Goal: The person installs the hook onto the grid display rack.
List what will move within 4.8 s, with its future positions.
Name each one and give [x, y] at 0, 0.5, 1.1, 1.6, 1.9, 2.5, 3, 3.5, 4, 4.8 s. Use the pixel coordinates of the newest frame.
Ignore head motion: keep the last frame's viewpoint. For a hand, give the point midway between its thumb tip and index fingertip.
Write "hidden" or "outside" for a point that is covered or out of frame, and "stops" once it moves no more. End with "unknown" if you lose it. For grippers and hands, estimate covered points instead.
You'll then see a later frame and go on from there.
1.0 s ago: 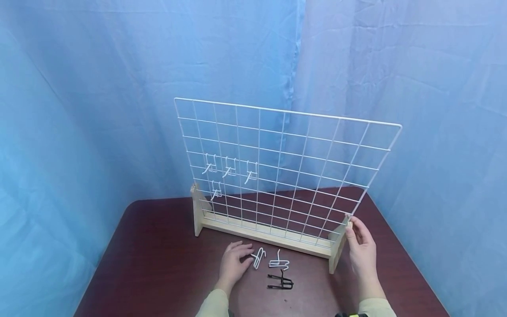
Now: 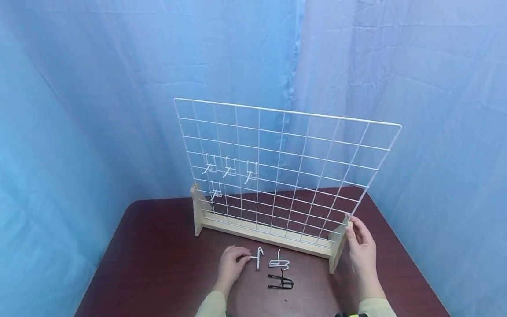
white wire hook: [258, 258] [258, 257] [258, 256] [256, 256] [254, 253] [249, 243] [246, 233] [241, 222] [237, 211] [232, 197]
left hand: [255, 253] [254, 252] [254, 252] [253, 247] [252, 246] [248, 237] [244, 230] [239, 221] [235, 211] [230, 198]

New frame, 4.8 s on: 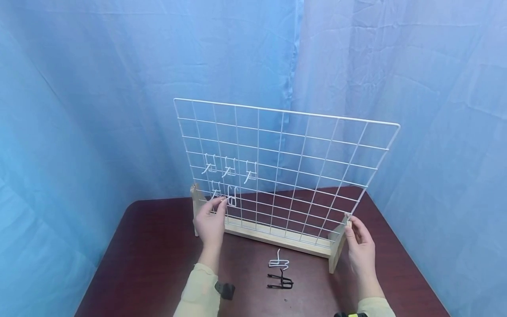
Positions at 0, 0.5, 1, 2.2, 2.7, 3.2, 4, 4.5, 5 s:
left hand: [229, 198] [228, 193] [229, 191] [232, 199] [233, 201] [242, 212] [263, 242] [271, 251] [275, 255]

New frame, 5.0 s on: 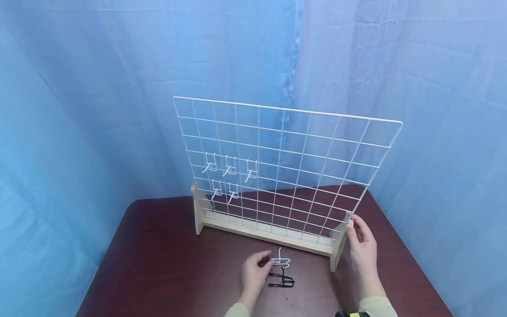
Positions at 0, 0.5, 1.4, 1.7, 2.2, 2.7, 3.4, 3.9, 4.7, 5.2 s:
white wire hook: [280, 261] [280, 261] [261, 253] [255, 254] [257, 256] [256, 257] stops
left hand: [276, 254] [276, 256] [258, 254] [253, 256] [257, 259] [252, 255] [251, 245] [254, 247] [254, 250] [254, 253]

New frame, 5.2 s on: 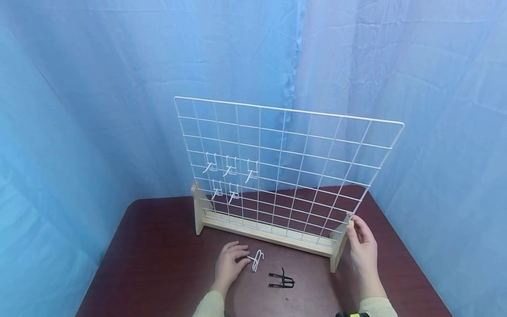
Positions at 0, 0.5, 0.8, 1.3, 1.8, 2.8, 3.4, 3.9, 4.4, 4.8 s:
white wire hook: [257, 261] [257, 261] [256, 259] [255, 257] [254, 256] [255, 239] [250, 219] [251, 210] [250, 199] [257, 199]
left hand: [254, 254] [253, 257] [252, 255] [250, 253] [249, 252] [249, 236] [244, 219] [245, 210] [245, 200] [252, 199]

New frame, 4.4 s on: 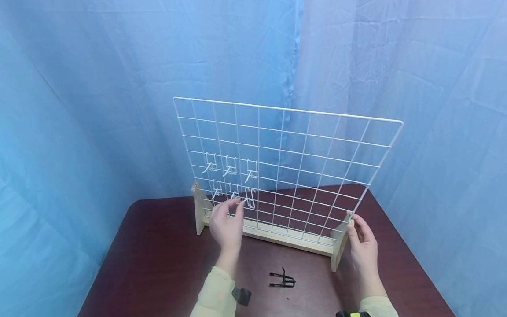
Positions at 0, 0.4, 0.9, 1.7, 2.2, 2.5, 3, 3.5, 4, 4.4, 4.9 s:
left hand: [245, 200] [252, 199] [250, 198] [247, 195] [251, 200] [252, 201] [256, 205] [264, 218] [270, 234] [277, 247] [285, 260]

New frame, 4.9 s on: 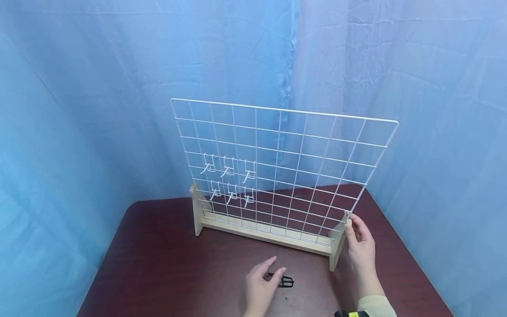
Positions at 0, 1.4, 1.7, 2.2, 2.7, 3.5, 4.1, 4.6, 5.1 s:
black wire hook: [284, 281] [286, 279] [283, 271] [280, 259] [270, 239] [269, 219] [270, 206] [274, 195] [282, 193]
left hand: [283, 260] [285, 263] [283, 258] [277, 246] [266, 231] [266, 214] [268, 205] [271, 197] [279, 196]

